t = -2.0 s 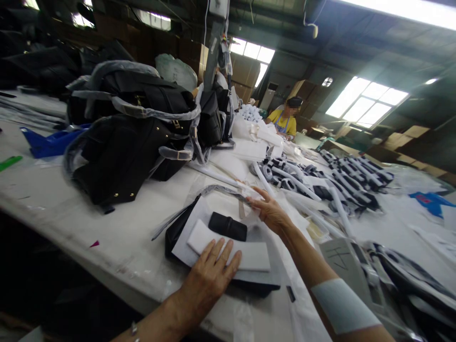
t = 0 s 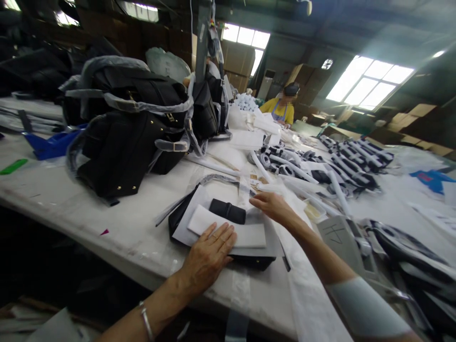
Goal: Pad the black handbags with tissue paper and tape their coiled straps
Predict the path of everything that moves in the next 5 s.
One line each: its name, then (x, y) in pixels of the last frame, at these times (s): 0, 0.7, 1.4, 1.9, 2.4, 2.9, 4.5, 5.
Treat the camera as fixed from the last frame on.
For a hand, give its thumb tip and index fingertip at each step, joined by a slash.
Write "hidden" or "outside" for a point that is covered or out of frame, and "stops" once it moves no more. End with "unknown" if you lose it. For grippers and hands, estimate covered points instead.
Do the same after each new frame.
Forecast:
translucent tissue paper strip: (244, 195) (248, 192) (241, 209) (244, 245) (241, 253) (242, 236) hidden hidden
right hand: (252, 201)/(254, 206) (248, 195)/(253, 198) (243, 221)/(239, 223) (250, 258)/(238, 255) (249, 264)/(241, 264) (239, 256)/(240, 262) (304, 182)/(303, 183) (310, 194)/(313, 192)

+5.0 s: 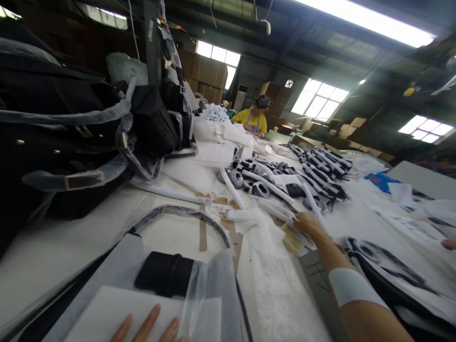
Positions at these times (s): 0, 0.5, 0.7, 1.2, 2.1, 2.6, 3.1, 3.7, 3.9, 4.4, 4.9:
small black handbag with white padding: hidden (144, 320) (146, 325) (149, 326) (151, 326) (148, 330) (149, 330) (147, 331) (147, 331) (152, 323) (151, 327)
translucent tissue paper strip: hidden (196, 311) (197, 318) (199, 335) (198, 330) outside outside outside outside outside outside
rolled white tissue tube: (279, 211) (280, 207) (335, 258) outside outside outside stops
right hand: (289, 217)/(292, 214) (296, 214)/(297, 210) (320, 246)/(323, 250) outside outside outside outside outside outside unknown

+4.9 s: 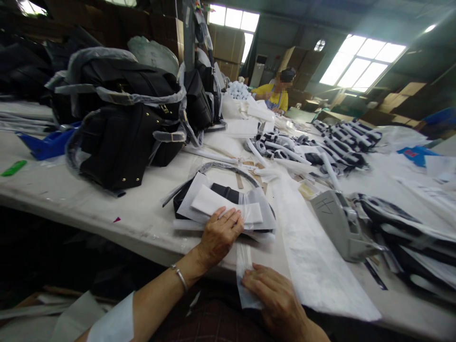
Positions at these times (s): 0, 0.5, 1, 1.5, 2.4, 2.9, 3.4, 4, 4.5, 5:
translucent tissue paper strip: (246, 258) (249, 212) (247, 208) (246, 211) (250, 214) (249, 209) (250, 209) (251, 211) (248, 210) (247, 214)
piece of clear tape: hidden hidden hidden hidden hidden hidden hidden (379, 250) (339, 235) (241, 207)
left hand: (239, 227)/(244, 222) (238, 230)/(243, 223) (241, 234)/(244, 220) (244, 240)/(247, 221) (250, 244)/(249, 219) (244, 235)/(249, 219) (244, 235)/(249, 219) (245, 236)/(249, 218) stops
right hand: (263, 291)/(241, 286) (249, 218)/(247, 222) (245, 211)/(247, 218) (245, 211)/(251, 215) (244, 207)/(248, 210) (247, 198)/(250, 197) (366, 224)/(371, 237) (389, 246)/(392, 258) (339, 238)/(341, 245) (244, 210)/(246, 206)

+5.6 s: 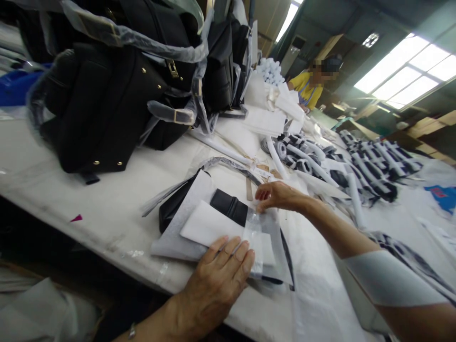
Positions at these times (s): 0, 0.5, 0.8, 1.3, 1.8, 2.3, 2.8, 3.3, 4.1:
small black handbag with white padding: (217, 226) (217, 228) (226, 237) (241, 246) (235, 238) (235, 241) (236, 240) (238, 240) (241, 236)
translucent tissue paper strip: (255, 237) (265, 242) (273, 246) (276, 255) (271, 248) (273, 249) (275, 250) (277, 254) (284, 247)
left hand: (248, 279)/(255, 256) (244, 280)/(253, 259) (200, 279)/(216, 258) (193, 259)/(193, 224) (184, 255)/(199, 244) (187, 255)/(206, 242) (192, 260)/(206, 247) (194, 262)/(210, 244) (199, 253)/(222, 240)
right hand: (253, 214)/(254, 204) (242, 231)/(238, 229) (228, 252)/(227, 226) (210, 257)/(212, 221) (214, 258)/(212, 223) (215, 252)/(210, 230) (224, 255)/(223, 234) (207, 267)/(216, 239) (226, 248)/(223, 234)

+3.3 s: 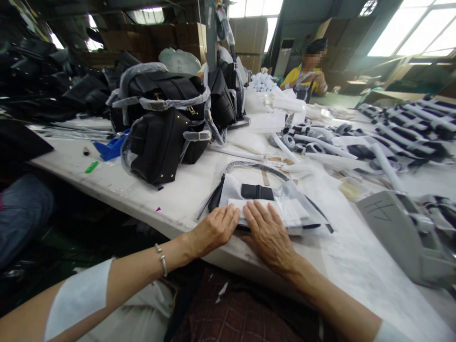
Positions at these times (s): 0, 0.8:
left hand: (231, 223)/(239, 211) (232, 212)/(245, 203)
right hand: (242, 232)/(243, 209) (251, 211)/(246, 202)

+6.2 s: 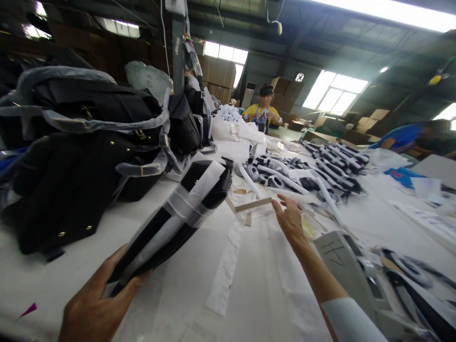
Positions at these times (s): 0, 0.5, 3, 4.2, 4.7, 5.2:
small black handbag with white padding: hidden hidden (217, 267) (220, 270) (222, 272) (225, 274)
brown cardboard strip: (254, 204) (257, 215) stops
translucent tissue paper strip: (227, 268) (218, 254) hidden (195, 262) (187, 321) (190, 326)
right hand: (268, 200)/(267, 200) (198, 297)/(193, 295) unknown

